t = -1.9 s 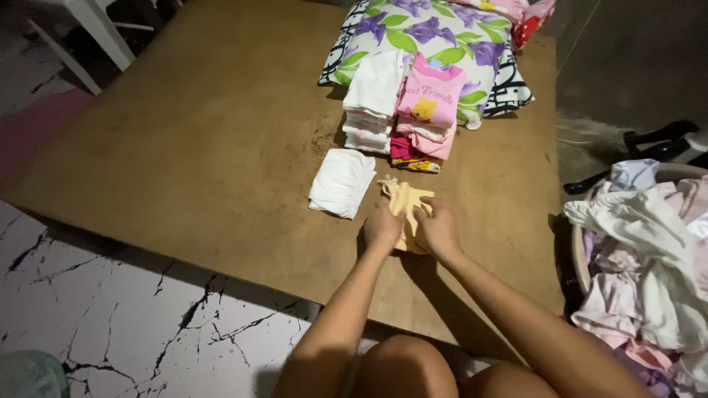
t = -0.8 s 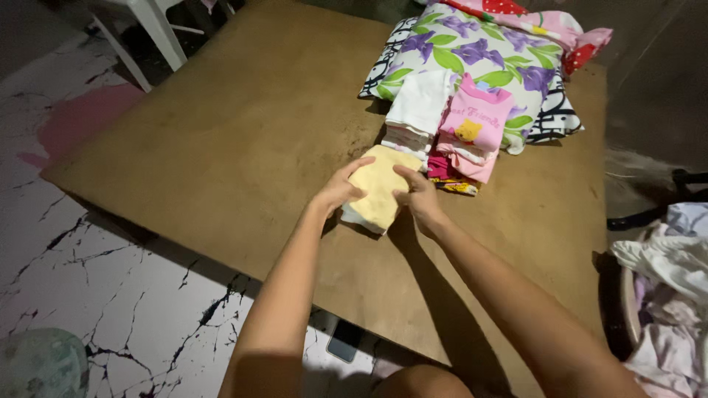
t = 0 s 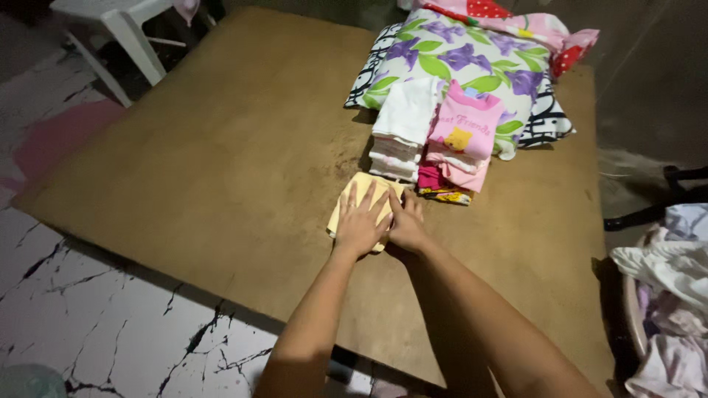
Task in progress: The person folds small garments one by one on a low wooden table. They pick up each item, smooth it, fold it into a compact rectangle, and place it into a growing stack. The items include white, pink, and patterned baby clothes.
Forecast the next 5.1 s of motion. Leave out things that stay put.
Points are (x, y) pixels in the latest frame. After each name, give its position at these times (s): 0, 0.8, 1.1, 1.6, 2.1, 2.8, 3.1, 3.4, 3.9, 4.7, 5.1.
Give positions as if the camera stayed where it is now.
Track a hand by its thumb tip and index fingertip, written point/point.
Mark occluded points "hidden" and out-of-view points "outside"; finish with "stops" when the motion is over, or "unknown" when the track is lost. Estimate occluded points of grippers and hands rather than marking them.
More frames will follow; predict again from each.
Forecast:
white baby pants: (670, 269) (698, 310) (707, 324) outside (558, 237) (512, 247) (525, 251) (533, 254) (547, 238) (561, 239) (557, 253)
left hand: (392, 218)/(388, 189) (670, 240)/(665, 192) outside/(700, 254) outside (570, 165)/(582, 172) (530, 208)/(515, 197) (509, 208)/(505, 201) (525, 194)/(531, 190) (522, 189)/(532, 186) (574, 214)/(576, 205) (553, 210)/(565, 211)
right hand: (379, 228)/(391, 185) (639, 234)/(646, 203) (694, 290)/(704, 283) outside (603, 178)/(591, 187) (539, 231)/(553, 203) (562, 223)/(552, 211) (547, 232)/(542, 224) (572, 227)/(564, 213) (585, 229)/(577, 217) (577, 235)/(557, 223)

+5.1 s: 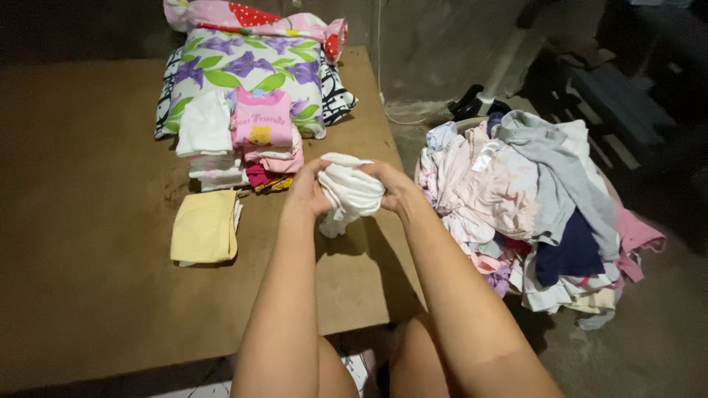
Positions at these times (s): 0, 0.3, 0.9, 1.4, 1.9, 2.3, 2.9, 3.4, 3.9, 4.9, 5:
white baby pants: (348, 192) (348, 188) (345, 182) (338, 185) (345, 183) (341, 175) (334, 195) (341, 197) (339, 189) (340, 178) (340, 179)
left hand: (332, 162)/(342, 160) (344, 178)/(343, 170) (336, 171)/(326, 155) (334, 167)/(327, 158) (328, 166)/(342, 158) (345, 182)/(340, 159) (315, 155)/(319, 152) (320, 169)/(331, 165) (322, 167)/(331, 164) (324, 154)/(343, 150) (328, 152)/(346, 148)
right hand: (356, 173)/(344, 170) (363, 168)/(352, 161) (357, 160)/(352, 153) (348, 165)/(345, 157) (356, 152)/(346, 151) (376, 138)/(368, 138) (359, 173)/(360, 152) (346, 172)/(342, 158) (357, 158)/(345, 157) (346, 159)/(336, 148) (358, 146)/(344, 142)

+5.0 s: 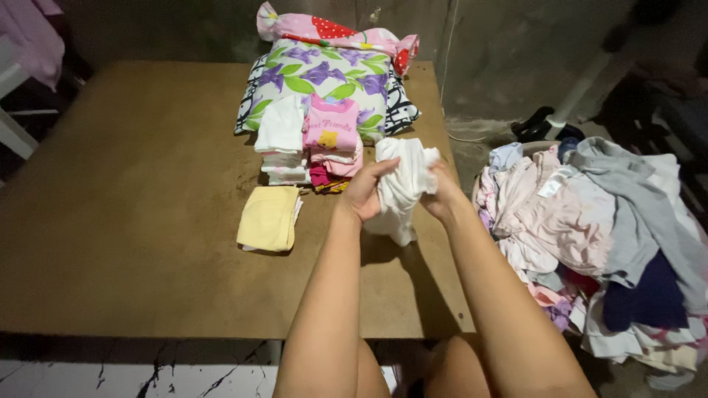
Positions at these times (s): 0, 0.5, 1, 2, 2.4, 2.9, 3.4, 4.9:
white baby pants: (402, 186) (404, 182) (400, 193) (429, 139) (434, 153) (420, 165) (392, 139) (358, 230)
left hand: (395, 158)/(412, 157) (368, 156)/(373, 152) (423, 127)/(427, 134) (380, 93)/(383, 87) (391, 96)/(406, 89) (419, 74)/(400, 80) (387, 112)/(435, 52) (330, 224)/(321, 198)
right hand: (422, 157)/(408, 152) (470, 144)/(460, 146) (467, 143)/(447, 144) (473, 99)/(483, 91) (475, 100)/(490, 94) (427, 123)/(426, 108) (408, 178)/(417, 128) (364, 240)/(367, 215)

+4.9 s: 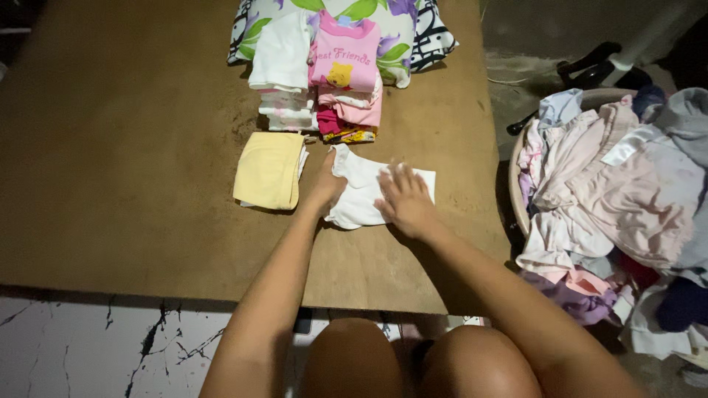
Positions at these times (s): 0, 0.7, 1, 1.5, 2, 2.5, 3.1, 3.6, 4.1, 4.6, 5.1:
white baby pants: (373, 190) (379, 184) (407, 187) (405, 186) (412, 176) (331, 162) (276, 164) stops
pale pink baby shorts: (631, 186) (631, 186) (631, 186) (631, 186) (631, 186) (631, 186) (631, 186) (631, 186) (631, 186) (599, 201) (646, 169)
left hand: (340, 182)/(331, 150) (363, 173)/(351, 134) (425, 162)/(416, 128) (399, 180)/(379, 172) (396, 163)/(410, 159) (303, 165)/(283, 116) (252, 165)/(255, 135) (290, 160)/(277, 140) (551, 94)/(543, 81) (606, 166)/(591, 152) (674, 109)/(692, 96)
right hand: (379, 203)/(384, 173) (386, 195)/(388, 174) (439, 148)/(412, 159) (422, 184)/(446, 167) (437, 165)/(434, 155) (344, 175)/(341, 121) (279, 183)/(287, 137) (291, 186)/(295, 136) (533, 111)/(526, 109) (602, 198)/(620, 163) outside

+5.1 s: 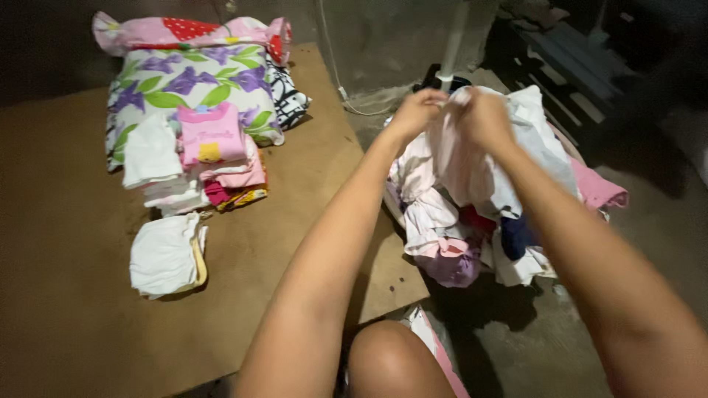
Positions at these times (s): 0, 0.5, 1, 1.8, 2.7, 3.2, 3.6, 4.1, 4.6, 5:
pale pink baby shorts: (460, 153) (364, 148) (291, 212) (299, 194) (293, 206) (288, 195) (284, 207) (315, 182) (297, 207) (296, 217)
left hand: (436, 112)/(445, 99) (331, 100)/(339, 111) (273, 186)/(281, 185) (261, 179)/(271, 177) (230, 183)/(238, 178) (230, 184)/(250, 176) (257, 193)/(264, 173) (227, 201)/(234, 197) (270, 198)/(257, 187) (219, 177)/(237, 175)
right hand: (466, 110)/(460, 97) (352, 84)/(346, 86) (254, 177)/(261, 177) (297, 161)/(287, 165) (274, 200)/(270, 194) (280, 171)/(282, 178) (265, 169)/(264, 171) (333, 140)/(340, 138) (287, 178)/(277, 171) (271, 216)/(261, 198)

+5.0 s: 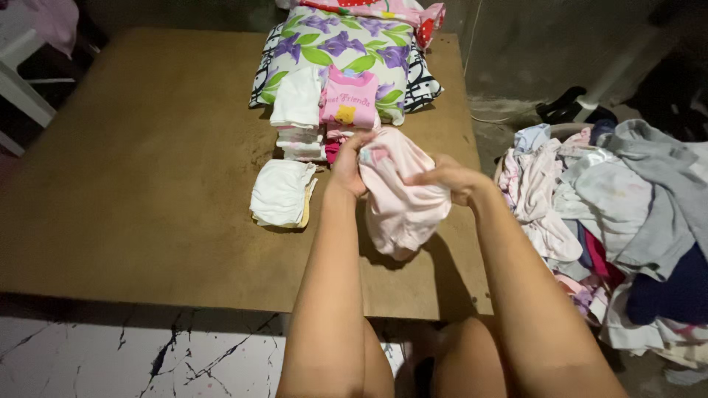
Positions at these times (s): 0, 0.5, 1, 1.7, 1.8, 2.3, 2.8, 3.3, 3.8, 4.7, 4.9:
pale pink baby shorts: (403, 193) (411, 176) (392, 165) (393, 182) (396, 184) (438, 110) (423, 171) (436, 134) (433, 147) (415, 158) (423, 143)
left hand: (370, 133)/(383, 136) (378, 140)/(397, 138) (396, 134)/(399, 128) (410, 149)/(412, 146) (409, 143)/(399, 139) (370, 93)/(370, 90) (363, 124)/(366, 120) (375, 97)/(375, 104) (437, 124)/(445, 92) (391, 133)/(404, 122) (397, 148)/(400, 133)
right hand: (410, 181)/(401, 163) (434, 143)/(422, 145) (419, 139)/(416, 140) (416, 152)/(414, 140) (422, 141)/(422, 138) (492, 98)/(494, 91) (473, 130)/(480, 126) (503, 95)/(510, 99) (435, 112)/(445, 112) (439, 141)/(443, 127) (436, 149)/(438, 128)

